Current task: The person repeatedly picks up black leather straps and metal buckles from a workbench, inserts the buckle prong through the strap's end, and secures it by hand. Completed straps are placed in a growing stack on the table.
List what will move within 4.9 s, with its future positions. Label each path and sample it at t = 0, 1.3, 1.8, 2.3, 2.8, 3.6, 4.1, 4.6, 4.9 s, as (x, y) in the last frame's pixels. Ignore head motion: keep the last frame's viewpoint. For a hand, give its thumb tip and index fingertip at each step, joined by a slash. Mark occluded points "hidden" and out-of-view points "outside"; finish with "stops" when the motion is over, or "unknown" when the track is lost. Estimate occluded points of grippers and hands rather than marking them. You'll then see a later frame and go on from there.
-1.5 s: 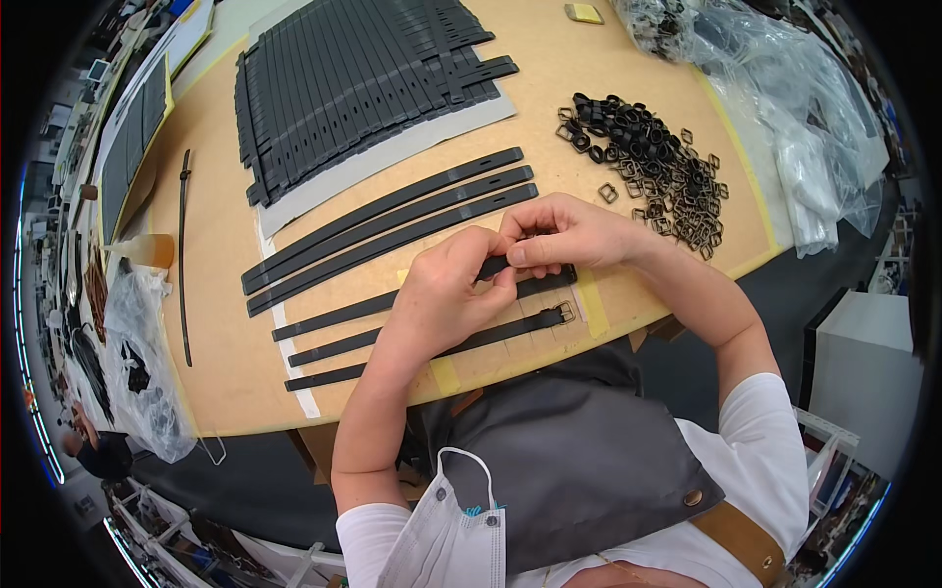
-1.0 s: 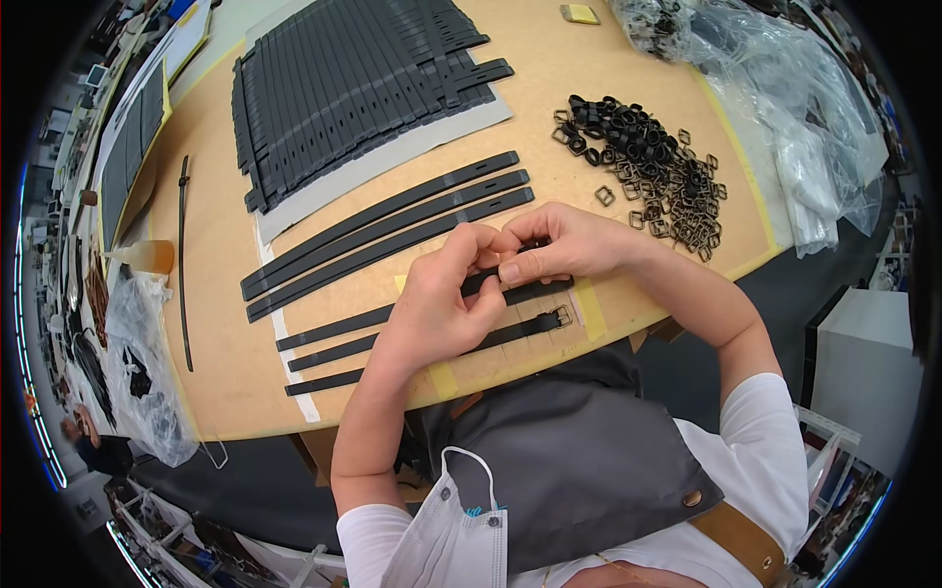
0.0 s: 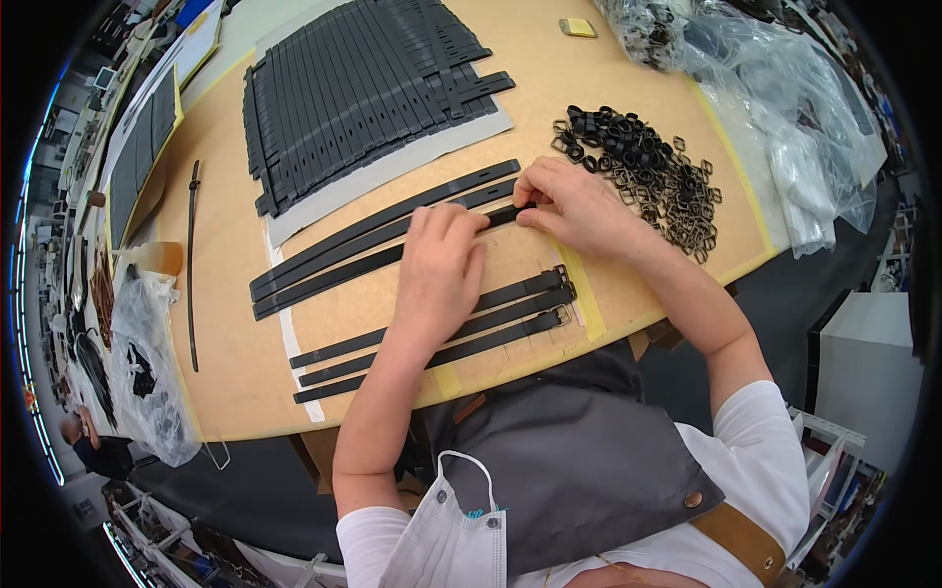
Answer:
black leather strap: (387, 256) (308, 312) (391, 285) (381, 286) (394, 294) (395, 291) (396, 293) (390, 294) (388, 296)
metal buckle: (600, 201) (600, 201) (600, 201) (600, 201) (600, 201) (604, 200) (590, 205) (550, 213) (546, 213)
small black keeper loop: hidden hidden (588, 159) (526, 184) (496, 221) (462, 245) stops
left hand: (483, 246)/(485, 230) (390, 273)/(383, 245) (485, 242)/(479, 219) (480, 231)/(476, 204) (500, 244)/(488, 212) (487, 248)/(476, 228) (489, 251)/(480, 230) (486, 251)/(474, 228) (482, 248)/(471, 231)
right hand: (525, 217)/(530, 201) (502, 219)/(504, 212) (589, 172)/(589, 154) (536, 158)/(509, 170) (495, 217)/(495, 188) (597, 209)/(596, 192) (605, 203)/(593, 187) (579, 212)/(568, 202) (563, 213)/(563, 203)

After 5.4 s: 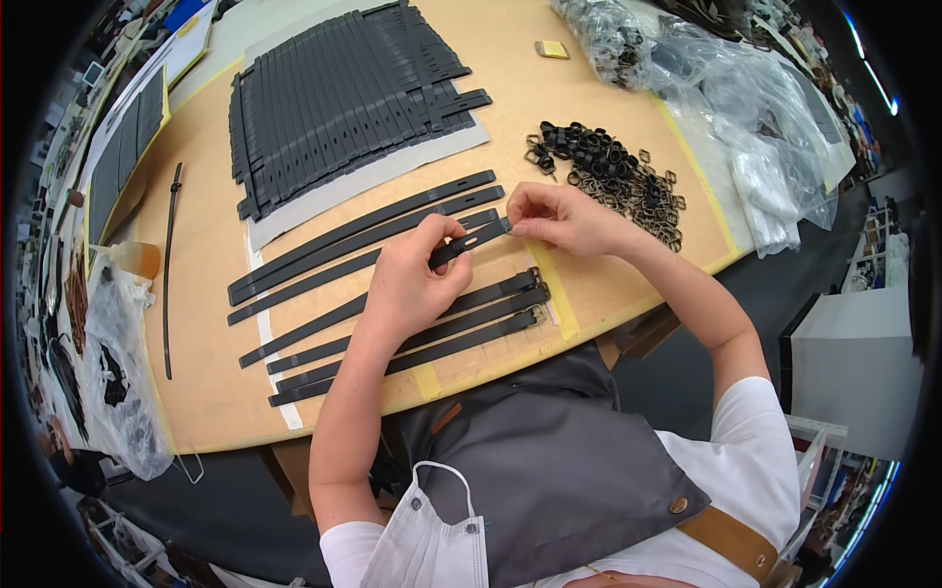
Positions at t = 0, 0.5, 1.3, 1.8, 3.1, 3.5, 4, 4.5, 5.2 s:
black leather strap: (371, 297) (370, 299) (376, 305) (377, 294) (380, 306) (379, 307) (379, 309) (382, 307) (392, 308)
metal buckle: (508, 225) (506, 244) (476, 259) (479, 236) hidden hidden hidden hidden (513, 244)
small black keeper loop: (440, 256) (456, 262) (464, 267) (452, 251) (473, 264) (473, 265) (475, 266) hidden hidden
left hand: (466, 259)/(455, 238) (473, 270)/(460, 252) (479, 276)/(469, 257) (465, 261)/(452, 242) (472, 278)/(462, 257) (472, 274)/(464, 259) (474, 276)/(468, 259) (477, 276)/(472, 259) (467, 277)/(479, 250)
right hand: (514, 233)/(519, 227) (508, 243)/(510, 238) (478, 269)/(481, 247) (491, 204)/(484, 210) (481, 258)/(482, 262) (481, 257)/(485, 265) (482, 260)/(485, 265) (478, 262)/(483, 268) (482, 272)/(480, 269)

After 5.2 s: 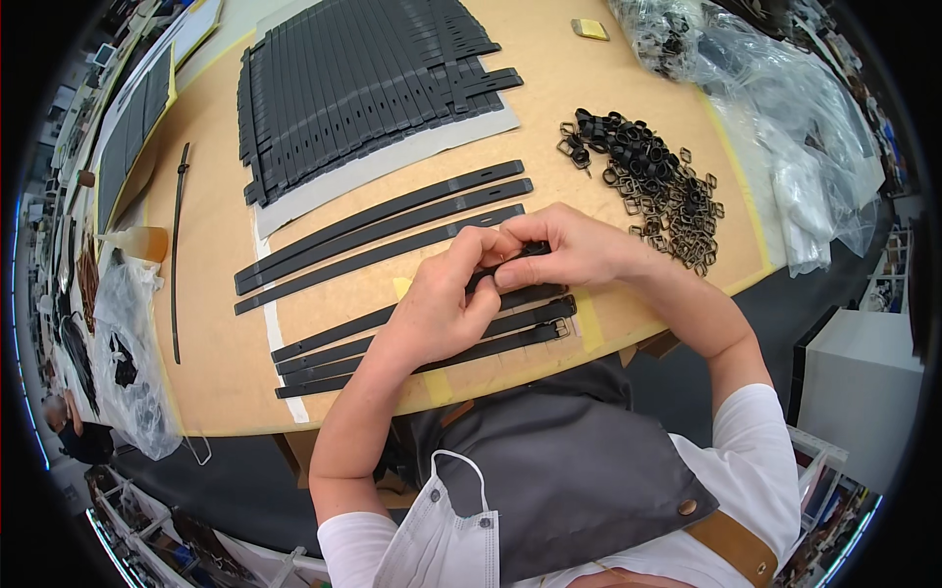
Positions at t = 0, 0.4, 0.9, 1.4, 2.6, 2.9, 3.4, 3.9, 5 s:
black leather strap: (375, 254) (375, 254) (377, 257) (380, 266) (373, 274) (385, 284) (378, 283) (380, 296) (375, 284)
metal buckle: (542, 247) (551, 270) stops
metal buckle: hidden hidden hidden hidden hidden (571, 179) (558, 182) (514, 230) (520, 205)
small black keeper loop: hidden (579, 151) (564, 148) (536, 188) (515, 211) (483, 247) (474, 243) (458, 255) (454, 234)
left hand: (488, 279)/(503, 251) (487, 263)/(496, 247) (474, 242)/(474, 219) (479, 255)/(472, 237) (470, 238)/(464, 219) (491, 264)/(493, 225) (495, 258)/(487, 228) (499, 253)/(488, 240) (486, 235)/(470, 212)
right hand: (505, 275)/(503, 269) (590, 153)/(589, 143) (570, 159)/(567, 144) (541, 196)/(533, 186) (525, 212)/(511, 198) (501, 242)/(492, 218) (560, 190)/(572, 171) (512, 258)/(501, 234) (525, 198)/(524, 199)

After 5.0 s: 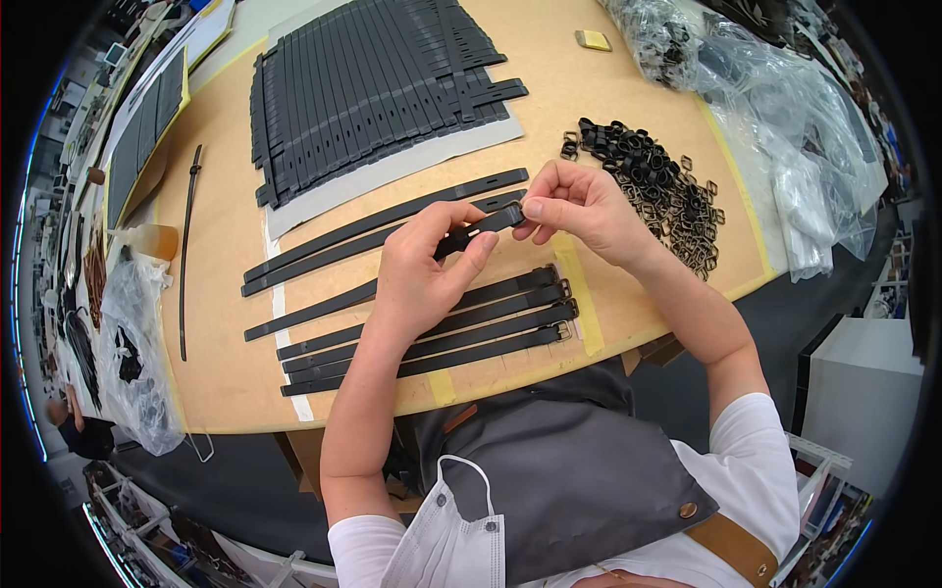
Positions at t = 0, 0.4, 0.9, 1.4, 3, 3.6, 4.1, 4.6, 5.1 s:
black leather strap: (383, 285) (381, 295) (386, 300) (386, 306) (399, 281) (398, 302) stops
metal buckle: (523, 210) (495, 228) (496, 244) (494, 250) (503, 231) (532, 252) (542, 237) stops
small black keeper loop: (459, 238) (466, 249) (473, 255) (473, 261) (484, 239) (499, 271) stops
left hand: (490, 239)/(475, 217) (494, 247)/(476, 238) (505, 259)/(485, 247) (510, 263)/(492, 253) (488, 255)/(473, 233) (507, 281)/(506, 253) (496, 274)/(491, 254) stops
right hand: (528, 203)/(527, 205) (510, 243)/(511, 234) (505, 261)/(508, 243) (509, 254)/(500, 244) (544, 189)/(524, 198) (506, 272)/(501, 263) (509, 255)/(511, 261) stops

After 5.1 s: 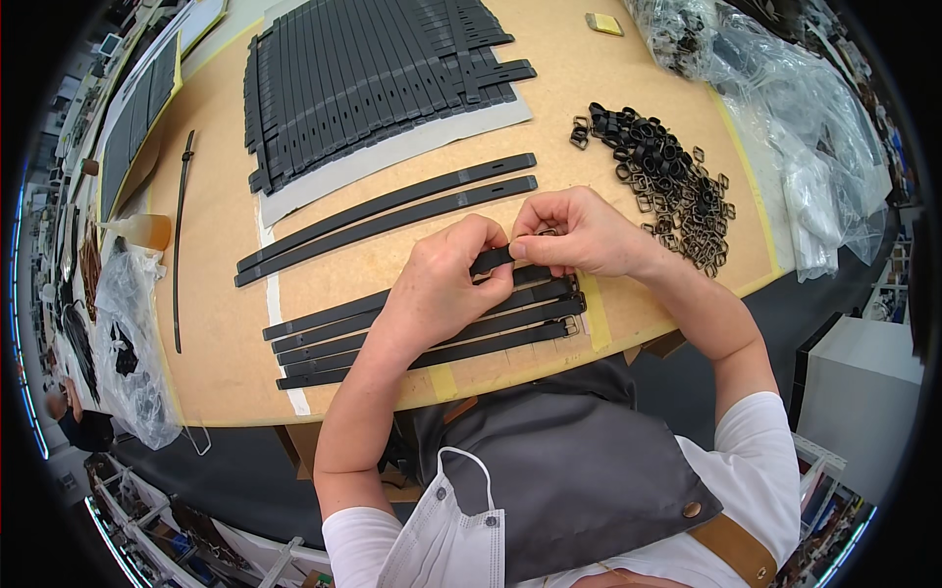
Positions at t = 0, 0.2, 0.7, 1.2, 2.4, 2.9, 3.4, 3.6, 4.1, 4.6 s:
black leather strap: (381, 223) (381, 223) (381, 223) (381, 223) (375, 237) (357, 250) (342, 249) (336, 252) (348, 248) (359, 256)
black leather strap: hidden hidden hidden hidden (376, 238) (363, 247) (353, 257) (355, 252) (356, 232) (356, 232)
small black keeper loop: (506, 254) (511, 251) (524, 241) (535, 233) (531, 249) stops
left hand: (501, 264)/(495, 246) (505, 270)/(503, 244) (499, 268)/(515, 232) (480, 250)/(498, 235) (468, 221)/(460, 212) (458, 224)/(458, 200) (439, 212)/(435, 197) (428, 212)/(420, 200) (437, 223)/(432, 205) (461, 223)/(458, 201)
right hand: (511, 248)/(518, 253) (514, 252)/(517, 255) (513, 259)/(509, 257) (535, 186)/(539, 175) (557, 158)/(551, 143) (531, 196)/(527, 184) (514, 228)/(504, 214) (509, 227)/(497, 214) (513, 203)/(502, 185) (528, 191)/(502, 174)

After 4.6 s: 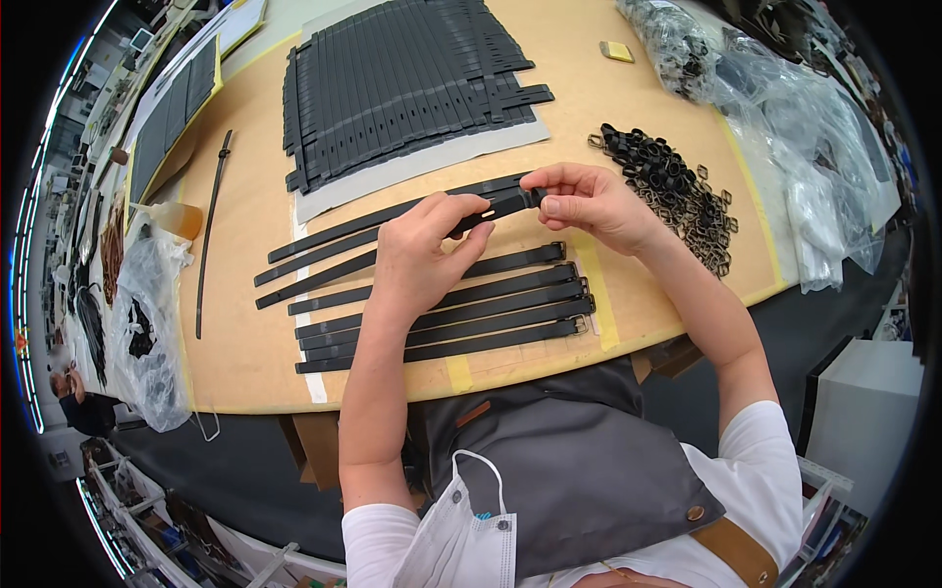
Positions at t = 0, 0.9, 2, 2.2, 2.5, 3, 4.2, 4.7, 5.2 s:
black leather strap: (391, 250) (393, 255) (405, 254) (403, 257) (405, 257) stops
metal buckle: (585, 173) (585, 173) (585, 173) (585, 173) (585, 173) (585, 173) (565, 192) (557, 208) (555, 227)
small black keeper loop: (534, 197) (553, 178) (543, 207) (534, 207) (524, 215) (483, 236) (475, 228) (479, 231) (486, 233)
left hand: (484, 226)/(483, 206) (488, 230)/(482, 203) (504, 237)/(499, 208) (498, 232)/(494, 205) (503, 237)/(503, 213) (507, 242)/(505, 218) (494, 234)/(489, 215) (496, 236)/(491, 217) (503, 242)/(497, 222)
right hand: (544, 200)/(522, 186) (550, 182)/(537, 181) (547, 203)/(534, 211) (546, 204)/(533, 211) (530, 218)/(520, 216) (591, 155)/(588, 151) (585, 185)/(583, 181) (569, 213)/(566, 206) (562, 232)/(562, 225)

